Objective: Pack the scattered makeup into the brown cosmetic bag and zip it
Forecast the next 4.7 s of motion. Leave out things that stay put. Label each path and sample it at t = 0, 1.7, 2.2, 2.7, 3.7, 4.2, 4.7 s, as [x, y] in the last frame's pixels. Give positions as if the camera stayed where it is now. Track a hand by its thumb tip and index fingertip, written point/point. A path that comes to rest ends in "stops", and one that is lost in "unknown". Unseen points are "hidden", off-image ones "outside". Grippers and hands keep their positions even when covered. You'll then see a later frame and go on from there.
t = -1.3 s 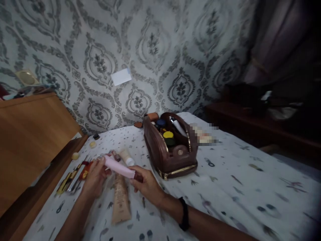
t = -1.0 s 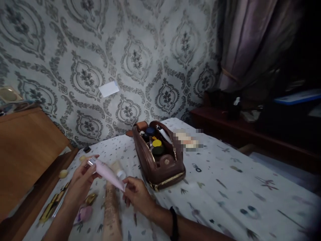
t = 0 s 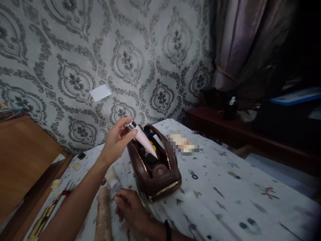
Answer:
pink tube with silver cap: [143, 139] [134, 131] [112, 156] [156, 150] [159, 155] [158, 151] [152, 148]
left hand: [138, 130]/[135, 120] [124, 120]/[125, 117] [124, 131]/[128, 136] [144, 150]/[150, 149] [151, 145]/[156, 145] [148, 141]/[155, 137] [121, 140]/[123, 137]
right hand: [112, 196]/[115, 206] [114, 204]/[113, 197] unknown

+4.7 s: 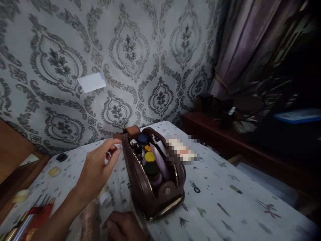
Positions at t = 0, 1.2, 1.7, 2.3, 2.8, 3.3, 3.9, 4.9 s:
left hand: [119, 150]/[121, 145] [43, 222]/[52, 216] [50, 220]/[58, 213] [30, 222]/[39, 214] outside [27, 225]/[37, 219] [11, 230]/[24, 220] [18, 234]/[18, 230]

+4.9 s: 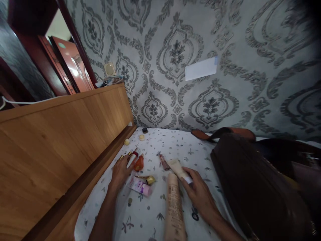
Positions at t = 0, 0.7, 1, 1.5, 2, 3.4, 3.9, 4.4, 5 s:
small round yellow jar: [141, 137] [142, 138] [145, 139] [173, 151] [192, 170] [283, 155] [282, 157] [281, 160] [281, 160]
left hand: [133, 162]/[131, 161] [143, 138]/[142, 135] [148, 139]/[145, 140] [176, 148]/[171, 153] [197, 177]/[197, 168] [282, 155]/[282, 154] [286, 160]/[289, 158] [278, 146]/[287, 150] [164, 156]/[166, 155]
right hand: [182, 176]/[181, 169] [185, 177]/[181, 169] [186, 179]/[181, 170] [187, 176]/[184, 167] [198, 172]/[190, 169] [198, 170]/[191, 170] unknown

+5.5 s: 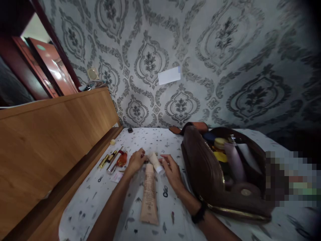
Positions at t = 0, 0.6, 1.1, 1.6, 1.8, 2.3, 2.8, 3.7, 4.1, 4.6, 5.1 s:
orange bottle with gold cap: [122, 159] [122, 159] [124, 159] [125, 156] [126, 154] [153, 160] [152, 160] [225, 127] [217, 133] [213, 139] [213, 142]
left hand: [146, 156]/[146, 155] [145, 159]/[147, 156] [124, 153]/[122, 154] [126, 160]/[124, 161] [129, 156]/[127, 156] [158, 162]/[159, 155] [153, 157]/[156, 151] [222, 139]/[216, 144] [224, 148]/[214, 150] stops
right hand: [162, 159]/[160, 157] [159, 159]/[158, 158] [161, 159]/[159, 158] [162, 161]/[159, 159] [162, 161]/[159, 159] [160, 160]/[157, 160] [161, 150]/[158, 146] [233, 111]/[230, 115] [217, 119]/[218, 121] [212, 124]/[213, 125] [214, 130]/[215, 132]

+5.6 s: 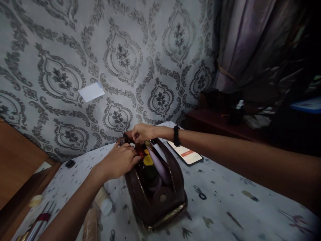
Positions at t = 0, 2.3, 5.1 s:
left hand: [141, 156]/[138, 161] [137, 154]/[135, 147] [70, 218]/[76, 214]
right hand: [137, 142]/[136, 144] [138, 145]/[130, 143] outside

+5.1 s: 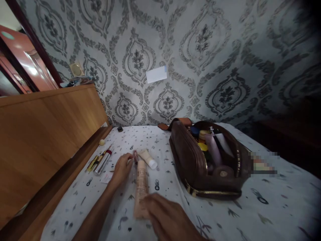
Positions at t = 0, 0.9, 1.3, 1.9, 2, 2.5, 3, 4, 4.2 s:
small mauve lip gloss: [135, 158] [140, 156] [151, 162] [153, 167] [153, 168] [153, 165] [196, 130] [206, 134] [202, 138]
left hand: [132, 159]/[134, 160] [141, 155]/[140, 149] [151, 165]/[149, 154] [150, 161]/[150, 159] [150, 161]/[148, 157] [150, 159]/[147, 153] [194, 126]/[188, 120] [204, 137]/[205, 137] [198, 138]/[201, 138]
right hand: [151, 205]/[140, 203] [156, 173]/[152, 170] [153, 171]/[151, 170] [154, 176]/[156, 172] [154, 176]/[156, 172] [153, 175]/[155, 171] [155, 179]/[155, 171] [155, 178]/[155, 174] [155, 178]/[155, 175]

